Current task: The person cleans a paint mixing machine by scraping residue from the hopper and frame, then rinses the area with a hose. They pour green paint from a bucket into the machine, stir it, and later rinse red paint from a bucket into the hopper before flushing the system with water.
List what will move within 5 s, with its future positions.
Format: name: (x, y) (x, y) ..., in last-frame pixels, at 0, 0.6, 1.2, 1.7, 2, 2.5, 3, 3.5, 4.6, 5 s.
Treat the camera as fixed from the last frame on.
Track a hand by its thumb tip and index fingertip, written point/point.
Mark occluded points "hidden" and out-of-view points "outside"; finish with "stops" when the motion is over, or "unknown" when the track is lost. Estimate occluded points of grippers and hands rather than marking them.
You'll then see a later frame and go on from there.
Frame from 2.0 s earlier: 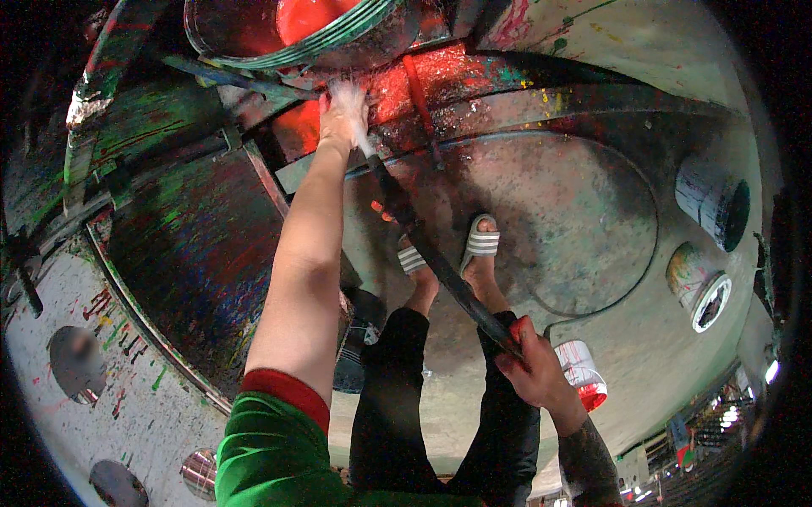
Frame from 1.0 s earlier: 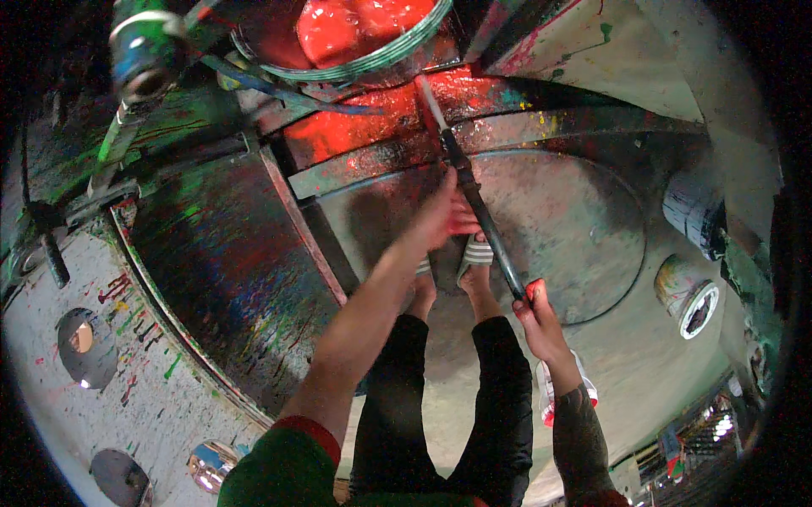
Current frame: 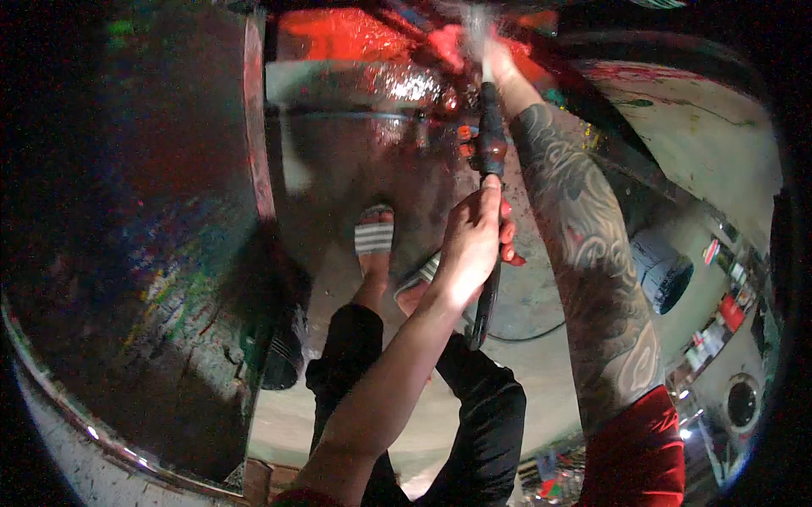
black hose with spray nozzle: (491, 171) (489, 161) (492, 157) (453, 187) (432, 220) (423, 154) (448, 113) (676, 148) (584, 281) (624, 334)
left hand: (492, 179)/(504, 216) (487, 164)/(503, 198) (491, 164)/(499, 201) (439, 201)/(433, 242) (413, 232)/(407, 260) (406, 169)/(404, 219) (448, 113)/(466, 163) (482, 8)/(497, 28) (412, 127)/(408, 123) (556, 294)/(551, 242)
right hand: (459, 28)/(442, 31) (464, 41)/(456, 31) (463, 19)/(454, 25) (452, 44)/(459, 52) (450, 41)/(458, 49) (450, 23)/(442, 28) (498, 69)/(490, 72) (679, 344)/(668, 336) (600, 387)/(601, 373) (616, 440)/(615, 420)

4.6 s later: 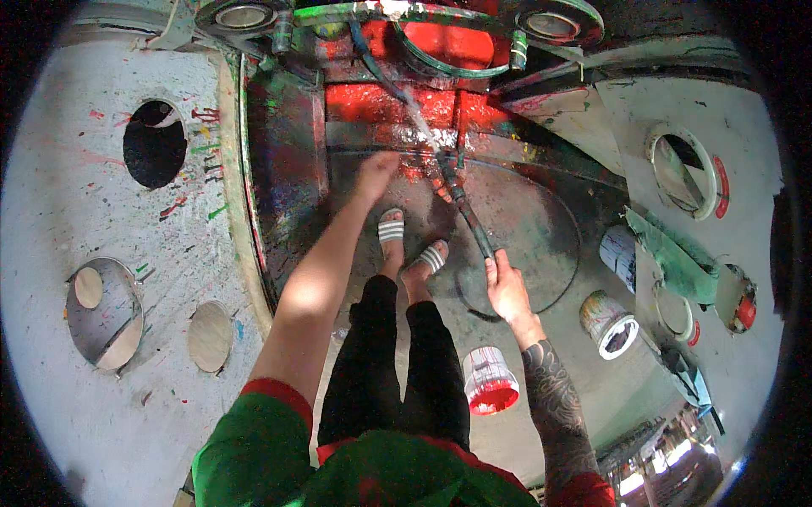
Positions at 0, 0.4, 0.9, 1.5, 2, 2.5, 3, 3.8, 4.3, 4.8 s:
black hose with spray nozzle: (463, 207) (474, 218) (566, 250) (582, 244) (502, 244) (567, 287) (594, 301) (590, 329) (599, 341) (635, 269)
paint-splattered hinged metal door: (282, 184) (282, 184) (282, 184) (282, 184) (282, 184) (282, 184) (295, 211) (319, 204) (351, 178) (341, 169)
left hand: (398, 158)/(398, 156) (455, 216)/(452, 196) (529, 213)/(517, 197) (522, 170)/(531, 195) (465, 198)/(472, 197) (378, 259)/(375, 250) (310, 346)/(292, 331) (362, 337)/(355, 310) (363, 337)/(354, 311) (411, 274)/(399, 276)
right hand: (489, 261)/(496, 261) (505, 290)/(510, 287) (576, 333)/(577, 326) (604, 341)/(608, 339) (549, 342)/(558, 333) (575, 374)/(579, 365) (602, 389)/(603, 376) (596, 401)/(602, 385) (600, 403)/(603, 390) (640, 359)/(637, 350)

